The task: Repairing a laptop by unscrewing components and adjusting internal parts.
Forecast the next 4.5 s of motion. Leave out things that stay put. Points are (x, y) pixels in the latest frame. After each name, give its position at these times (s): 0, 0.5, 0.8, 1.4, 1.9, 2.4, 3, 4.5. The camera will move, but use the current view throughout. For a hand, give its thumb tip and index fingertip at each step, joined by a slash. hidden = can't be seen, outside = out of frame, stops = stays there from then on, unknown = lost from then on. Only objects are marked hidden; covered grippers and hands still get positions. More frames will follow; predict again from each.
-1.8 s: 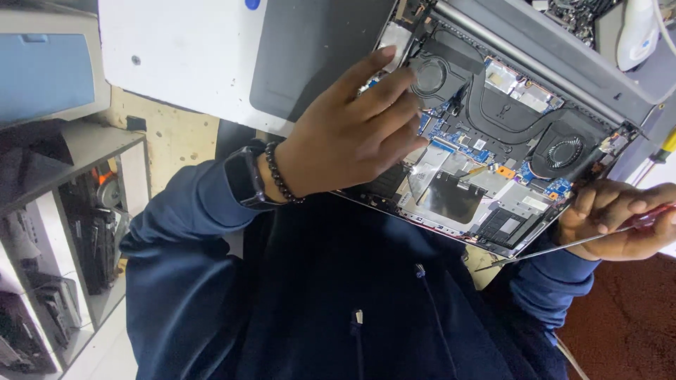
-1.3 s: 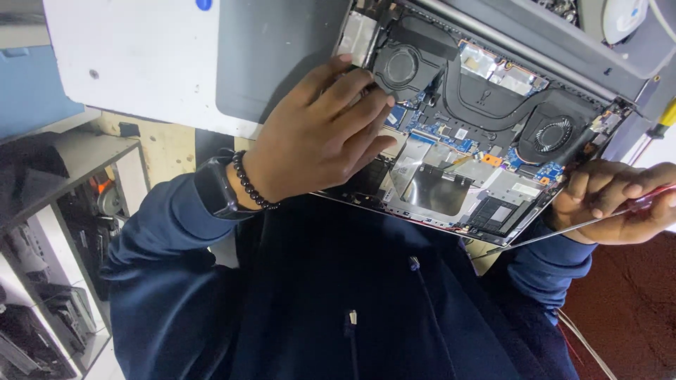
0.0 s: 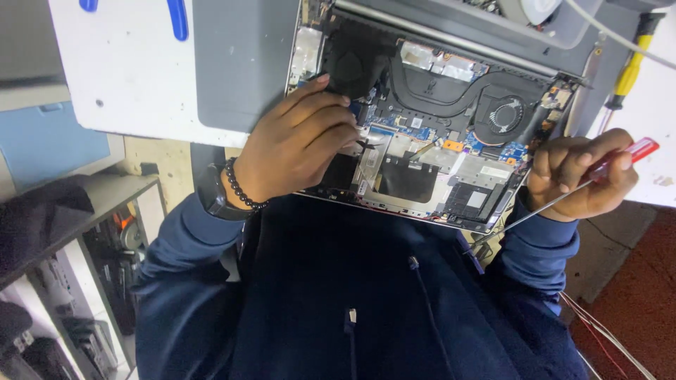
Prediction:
long red-handled screwdriver: (565, 196) (581, 199) (583, 200) (558, 196) (539, 200) (548, 197) (546, 199) outside
left hand: (348, 131)/(351, 132) (344, 125)/(368, 121) (354, 140)/(367, 141) (288, 166)/(292, 159) (296, 172)/(294, 164) (306, 150)/(307, 131) (302, 111)/(284, 92) (318, 125)/(312, 90)
right hand: (623, 157)/(590, 165) (626, 152)/(592, 163) (623, 149)/(589, 158) (621, 154)/(588, 161) (627, 155)/(594, 163) (630, 156)/(597, 164) (629, 157)/(597, 163) outside

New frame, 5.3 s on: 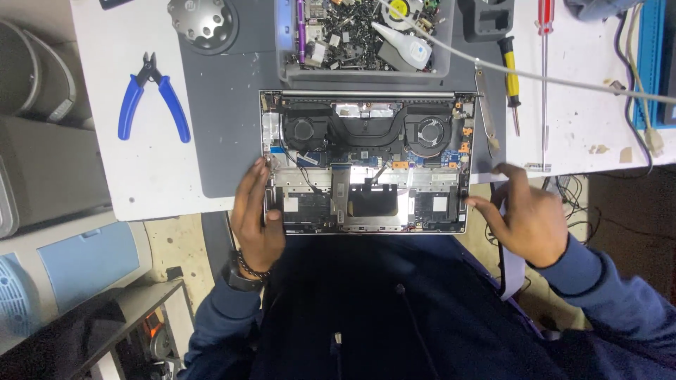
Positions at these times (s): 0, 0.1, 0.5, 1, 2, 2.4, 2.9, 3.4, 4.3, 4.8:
left hand: (273, 214)/(265, 170) (291, 213)/(267, 182) (260, 221)/(260, 215) (264, 221)/(258, 222) (269, 168)/(264, 150) (272, 171)/(263, 156) (264, 159)/(272, 154) (262, 158)/(265, 148) (255, 133)/(261, 139) (268, 143)/(259, 148)
right hand: (470, 202)/(500, 169) (462, 219)/(476, 200) (446, 222)/(442, 217) (453, 221)/(463, 217) (305, 199)/(305, 183) (312, 173)/(315, 165) (281, 167)/(279, 159) (285, 167)/(278, 160) (278, 174)/(278, 164) (263, 171)/(260, 162)

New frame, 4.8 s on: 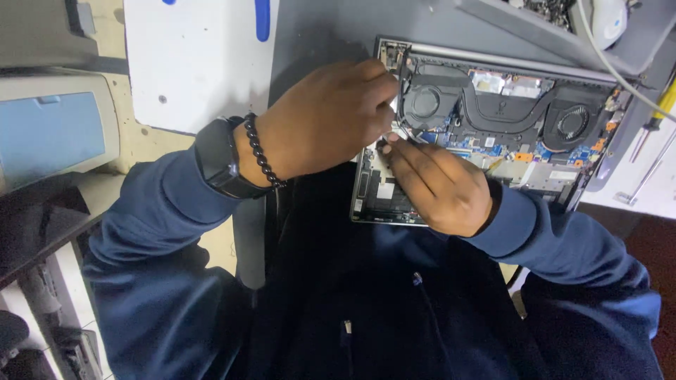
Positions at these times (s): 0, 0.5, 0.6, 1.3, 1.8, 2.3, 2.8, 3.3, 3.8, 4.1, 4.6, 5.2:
left hand: (381, 116)/(369, 120) (383, 113)/(368, 119) (385, 111)/(364, 123) (388, 124)/(371, 123) (388, 121)/(383, 117) (380, 124)/(389, 130) (405, 111)/(397, 132) (422, 120)/(399, 130) (411, 116)/(390, 127) (408, 118)/(388, 124) (367, 143)/(379, 135) (371, 165)/(387, 144)
right hand: (392, 162)/(389, 149) (386, 165)/(381, 151) (389, 166)/(381, 151) (383, 179)/(388, 148) (386, 184)/(383, 161) (404, 173)/(386, 166) (392, 186)/(384, 172) (393, 186)/(385, 175) (393, 187)/(384, 174) (393, 190)/(388, 175) (419, 148)/(408, 134) (388, 121)/(399, 123)

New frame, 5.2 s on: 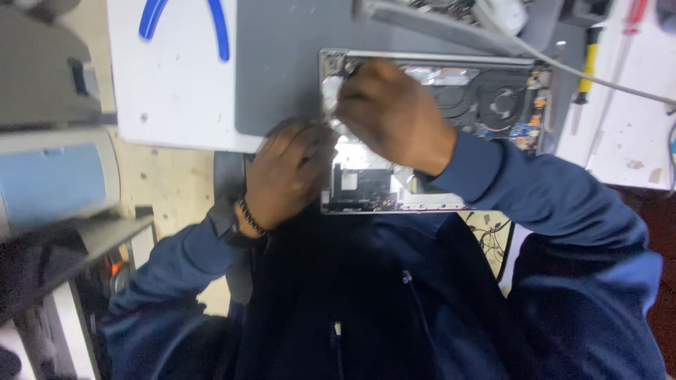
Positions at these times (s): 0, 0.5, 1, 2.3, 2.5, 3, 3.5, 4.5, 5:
white ribbon cable with blue tab: (338, 125) (336, 128) (338, 128) (346, 133) (347, 134) (350, 131) (347, 131) (346, 125) (341, 122)
left hand: (329, 158)/(338, 137) (340, 153)/(333, 134) (341, 152)/(332, 135) (332, 127)/(342, 125) (338, 126)/(343, 125) (341, 134)/(349, 133) (334, 134)/(352, 129) (331, 131)/(342, 131) (334, 131)/(334, 124)
right hand: (332, 114)/(342, 115) (342, 115)/(335, 109) (336, 112)/(339, 110) (359, 138)/(352, 130) (362, 141)/(354, 134) (372, 129)/(355, 130) (367, 127)/(356, 126) (345, 139)/(353, 125) (346, 134)/(354, 130)

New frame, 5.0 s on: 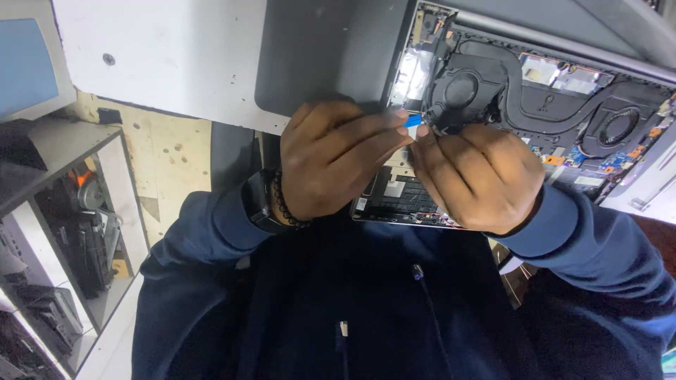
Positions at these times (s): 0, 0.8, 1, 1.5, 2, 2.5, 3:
left hand: (399, 136)/(405, 131) (389, 142)/(399, 139) (392, 140)/(399, 137) (387, 137)/(400, 139) (404, 131)/(383, 124) (389, 122)/(383, 129) (395, 160)/(397, 125)
right hand: (414, 142)/(426, 138) (410, 136)/(418, 129) (410, 137)/(420, 128) (411, 138)/(420, 131) (407, 143)/(419, 132) (400, 149)/(414, 136) (408, 156)/(412, 142)

